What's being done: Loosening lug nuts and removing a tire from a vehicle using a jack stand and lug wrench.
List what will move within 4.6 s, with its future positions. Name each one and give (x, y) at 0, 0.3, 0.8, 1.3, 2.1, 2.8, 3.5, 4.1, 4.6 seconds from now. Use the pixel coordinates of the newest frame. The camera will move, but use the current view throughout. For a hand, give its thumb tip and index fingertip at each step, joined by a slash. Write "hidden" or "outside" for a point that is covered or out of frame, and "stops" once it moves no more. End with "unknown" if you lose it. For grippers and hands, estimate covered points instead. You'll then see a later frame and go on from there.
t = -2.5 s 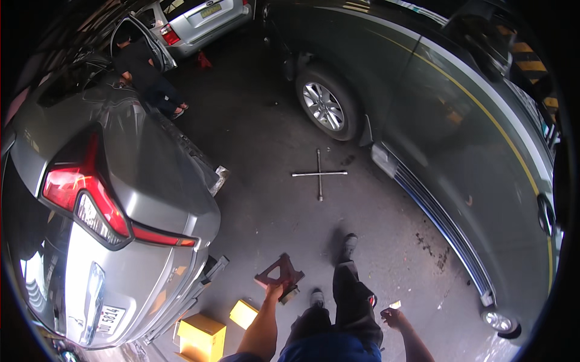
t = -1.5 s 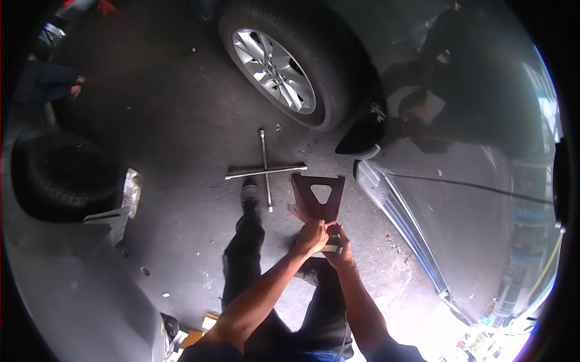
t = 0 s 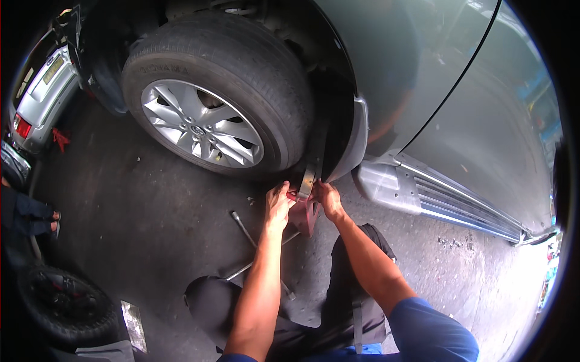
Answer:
red metal jack stand: (304, 208) (298, 195) (298, 179) (296, 112) (296, 72) (294, 70) (293, 68) (297, 93) (297, 93)
steel cross lug wrench: (263, 256) (263, 256) (263, 256) (263, 256) (263, 256) (263, 256) (263, 256) (263, 256) (251, 263)
left hand: (286, 182)/(291, 185) (291, 187)/(295, 185) (216, 86)/(220, 87) (220, 41)/(215, 30) (221, 45)/(217, 33) (218, 46)/(215, 34) (218, 45)/(215, 35) (219, 37)/(218, 27) (197, 347)/(194, 333)
right hand: (321, 179)/(311, 185) (309, 201)/(322, 187) (305, 189)/(315, 179) (319, 164)/(323, 150) (295, 142)/(294, 130) (291, 145)/(288, 133) (300, 156)/(294, 146) (272, 219)/(269, 215) (256, 272)/(259, 269)

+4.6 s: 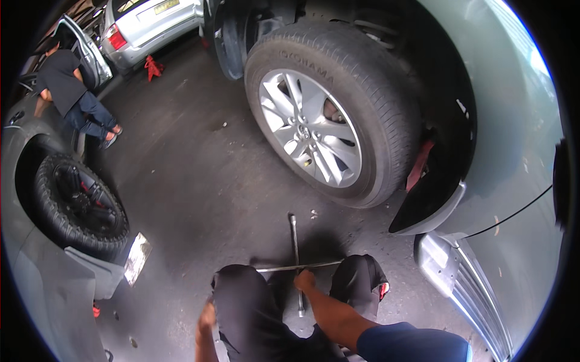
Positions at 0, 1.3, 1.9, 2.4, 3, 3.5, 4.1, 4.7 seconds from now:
steel cross lug wrench: (297, 267) (275, 217) (266, 206) (278, 199) (279, 192) (276, 187) (297, 193) (288, 191)
left hand: (206, 306)/(211, 294) (221, 222)/(227, 211) (208, 256)/(224, 243) (254, 245)/(264, 245) (253, 236)/(256, 223) (250, 226)/(255, 216) (251, 187)/(254, 168) (271, 172)/(269, 153)
right hand: (296, 276)/(300, 276) (280, 223)/(282, 224) (268, 208)/(272, 209) (277, 196)/(281, 196) (293, 189)/(283, 179) (289, 183)/(287, 176) (331, 239)/(325, 231) (349, 247)/(340, 245)

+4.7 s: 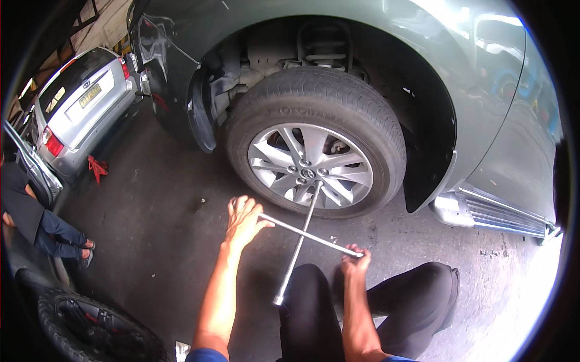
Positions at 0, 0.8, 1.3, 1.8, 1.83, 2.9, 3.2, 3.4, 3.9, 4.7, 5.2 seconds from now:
steel cross lug wrench: (303, 233) (295, 241) (295, 234) (296, 236) (298, 236) (290, 242) (282, 225) (285, 218) (274, 216) (279, 216) (275, 231)
left hand: (273, 226)/(260, 210) (287, 286)/(292, 289) (293, 284)/(293, 278) (289, 283)/(292, 277) (290, 282)/(292, 277) (279, 291)/(286, 284) (277, 275)/(275, 264) (274, 269)/(269, 254) (254, 259)/(265, 256) (263, 263)/(271, 255) (266, 286)/(271, 277)
right hand: (368, 247)/(361, 250) (393, 215)/(382, 237) (359, 244)/(357, 251) (377, 238)/(372, 248) (376, 239)/(371, 248) (362, 218)/(357, 218) (371, 218)/(365, 218) (363, 234)/(353, 233) (330, 193)/(328, 195) (214, 175)/(231, 152) (219, 195)/(227, 188)

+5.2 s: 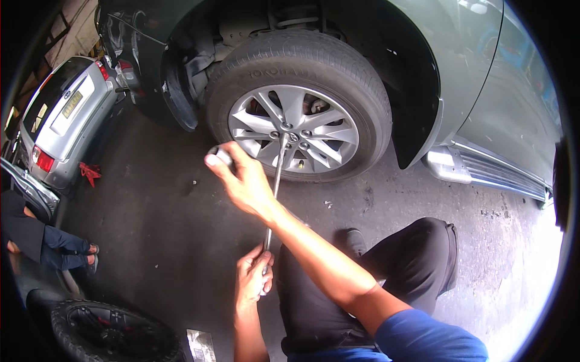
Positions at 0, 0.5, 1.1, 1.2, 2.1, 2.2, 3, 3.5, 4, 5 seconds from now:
steel cross lug wrench: (275, 197) (271, 207) (284, 200) (283, 202) (268, 228) (273, 231) (239, 249) stops
left hand: (268, 253)/(273, 244) (270, 247)/(263, 235) (280, 237)/(273, 227) (278, 238)/(270, 228) (267, 261)/(267, 258) (275, 263)/(275, 260) (235, 167)/(221, 163) (248, 183)/(261, 187) (267, 178)/(274, 172) (242, 169)/(249, 169)
right hand: (210, 159)/(219, 154) (321, 171)/(316, 179) (349, 201)/(342, 208) (334, 208)/(333, 213) (299, 225)/(302, 233) (315, 220)/(318, 228) (290, 35)/(304, 31) (282, 44)/(292, 40) (287, 45)/(305, 41) (293, 49)/(300, 37)

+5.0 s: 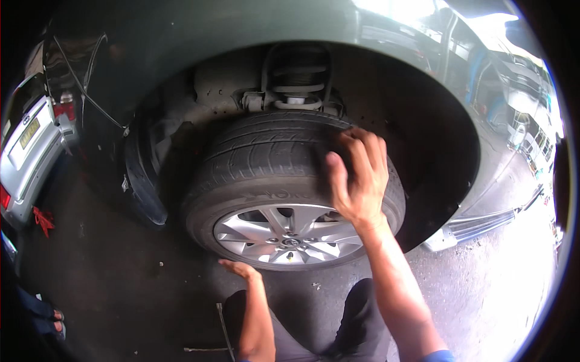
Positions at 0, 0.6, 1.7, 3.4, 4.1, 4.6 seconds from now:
steel cross lug wrench: (228, 348) hidden (227, 348) (279, 318) (279, 316) (292, 324)
left hand: (219, 261)/(224, 256) (161, 214)/(172, 205) (240, 343)/(227, 341) (272, 326)/(267, 337) (264, 340)/(265, 356) (287, 353)/outside
right hand: (330, 158)/(340, 139) (406, 218)/(401, 209) (412, 215)/(410, 207) (318, 316)/(319, 318) (292, 320)/(292, 302) (305, 324)/(304, 316)

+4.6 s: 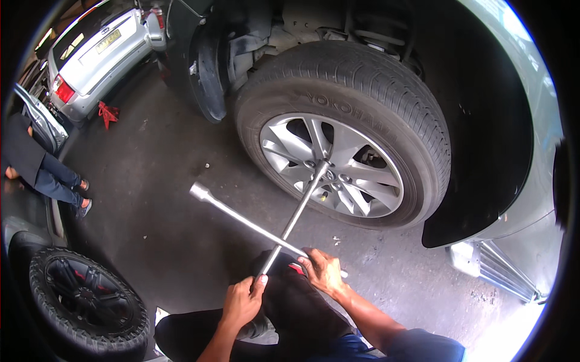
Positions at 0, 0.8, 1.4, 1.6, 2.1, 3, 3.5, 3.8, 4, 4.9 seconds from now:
steel cross lug wrench: (281, 242) (287, 235) (299, 251) (302, 253) (304, 254) (303, 256) (313, 246) (303, 247) (291, 256) (281, 237)
left hand: (264, 276)/(257, 290) (260, 269)/(263, 280) (277, 288)/(272, 296) (280, 288)/(273, 295) (287, 292)/(281, 293) (289, 289)/(285, 298) (293, 282)/(289, 278) (282, 281)/(284, 285) (274, 286)/(276, 290) (269, 264)/(262, 264)
right hand: (299, 260)/(303, 252) (313, 260)/(328, 255) (321, 273)/(329, 266) (314, 268)/(318, 261) (302, 258)/(299, 253) (326, 271)/(334, 267) (309, 254)/(308, 252) (327, 265)/(340, 268) (316, 272)/(329, 273) (350, 246)/(319, 245)

